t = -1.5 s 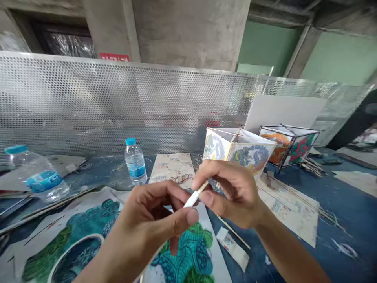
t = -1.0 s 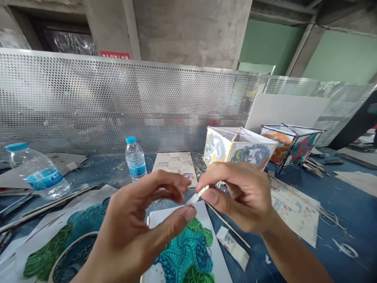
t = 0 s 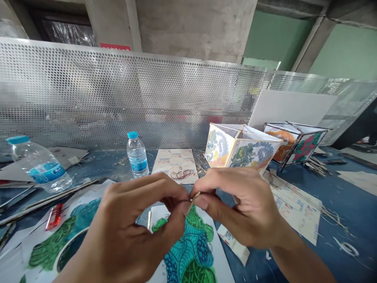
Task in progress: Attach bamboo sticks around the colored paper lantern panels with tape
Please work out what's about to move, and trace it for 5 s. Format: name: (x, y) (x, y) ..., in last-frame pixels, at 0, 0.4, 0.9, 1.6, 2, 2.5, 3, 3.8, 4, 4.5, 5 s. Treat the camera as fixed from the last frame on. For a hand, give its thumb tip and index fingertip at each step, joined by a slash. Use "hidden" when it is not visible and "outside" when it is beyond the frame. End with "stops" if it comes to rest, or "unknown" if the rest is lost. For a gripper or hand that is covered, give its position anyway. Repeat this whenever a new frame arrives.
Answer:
taped bamboo stick: (194, 198) (173, 221) (197, 190) (191, 182) (171, 214) (171, 210) (165, 197) (173, 176) (170, 179) (167, 184) (173, 195)
left hand: (179, 198)/(187, 209) (193, 189)/(189, 199) (196, 190)/(193, 213) (191, 182)/(186, 196) (191, 183)/(183, 194) (189, 182)/(184, 189) (177, 170)/(177, 180) (165, 172)/(166, 183) (160, 175)/(163, 189) (157, 176)/(156, 193) (159, 172)/(161, 177)
right hand: (194, 202)/(192, 202) (198, 193)/(193, 198) (202, 193)/(193, 198) (195, 185)/(192, 187) (191, 190)/(185, 188) (189, 187)/(183, 185) (174, 180)/(175, 176) (174, 182)/(173, 203) (170, 185)/(175, 207) (168, 190)/(171, 213) (171, 183)/(164, 215)

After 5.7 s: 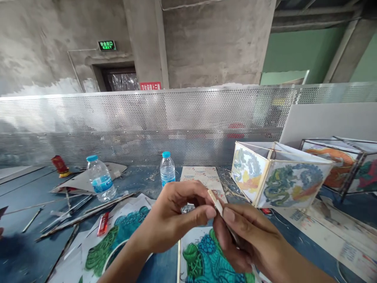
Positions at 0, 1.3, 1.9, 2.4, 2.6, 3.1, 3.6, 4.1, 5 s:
taped bamboo stick: (226, 220) (238, 231) (244, 236) (242, 234) (242, 234) (249, 229) (245, 227) (240, 228) (244, 251)
left hand: (219, 209)/(219, 212) (224, 202)/(220, 210) (219, 201)/(218, 212) (218, 199)/(217, 211) (218, 201)/(220, 216) (218, 193)/(225, 207) (225, 203)/(222, 206) (221, 199)/(218, 207) (235, 219)/(234, 220)
right hand: (221, 208)/(221, 248) (224, 211)/(223, 199) (229, 209)/(225, 202) (228, 207)/(226, 202) (229, 208)/(225, 202) (234, 201)/(229, 196) (228, 198)/(227, 196) (228, 198)/(220, 192) (237, 215)/(234, 216)

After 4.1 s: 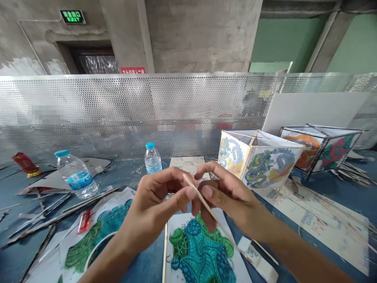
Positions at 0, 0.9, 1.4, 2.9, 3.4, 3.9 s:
taped bamboo stick: (212, 214) (216, 235) (200, 221) (212, 189) (210, 194) (207, 200)
left hand: (195, 188)/(193, 195) (210, 205)/(209, 206) (208, 193)/(214, 201) (211, 193)/(203, 208) (200, 199)/(197, 195) (210, 195)/(209, 192)
right hand: (202, 186)/(196, 180) (212, 201)/(209, 203) (209, 186)/(208, 190) (212, 204)/(224, 214) unknown

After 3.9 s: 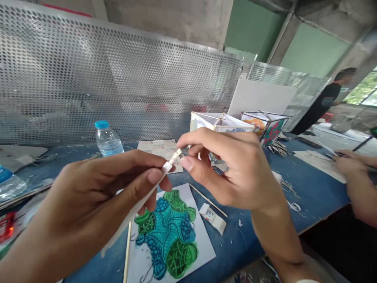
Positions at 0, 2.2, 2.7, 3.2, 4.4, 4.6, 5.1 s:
taped bamboo stick: (159, 178) (173, 206) (168, 215) (175, 187) (177, 167) (171, 164) (172, 164)
left hand: (163, 173)/(166, 171) (209, 224)/(200, 183) (189, 169)/(194, 175) (186, 192)/(201, 204) (164, 180)/(176, 191) (168, 181)/(172, 193) (167, 177)/(167, 200)

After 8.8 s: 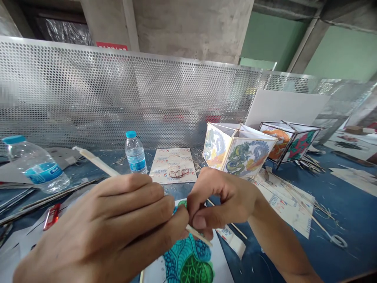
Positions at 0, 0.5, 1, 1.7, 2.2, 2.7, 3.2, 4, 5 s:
taped bamboo stick: (115, 175) (154, 196) (162, 200) (167, 201) (181, 224) (178, 185) (184, 184) (190, 184) (182, 186)
right hand: (193, 233)/(201, 239) (192, 229)/(195, 235) (193, 236)/(191, 238) (192, 237)/(192, 237) (192, 237)/(192, 237) (195, 188)/(195, 198) (193, 192)/(190, 188) (193, 190)/(189, 187) (192, 195)/(185, 193)

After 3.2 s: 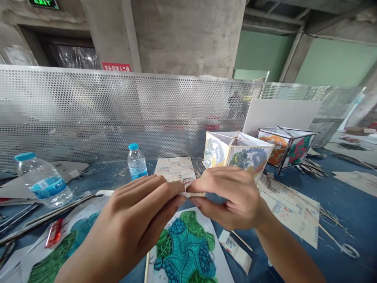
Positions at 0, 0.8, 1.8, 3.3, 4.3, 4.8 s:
taped bamboo stick: (184, 194) (189, 193) (183, 196) (176, 191) (201, 152) (206, 151)
white tape backing strip: hidden hidden hidden (166, 189) (123, 146) hidden
left hand: (178, 197)/(187, 195) (172, 197)/(183, 195) (174, 198)/(180, 202) (168, 190)/(172, 192) (92, 154)/(92, 145) unknown
right hand: (193, 201)/(190, 197) (192, 199)/(189, 197) (192, 204)/(185, 202) (198, 196)/(185, 199) (239, 158)/(235, 158) (256, 156)/(251, 160)

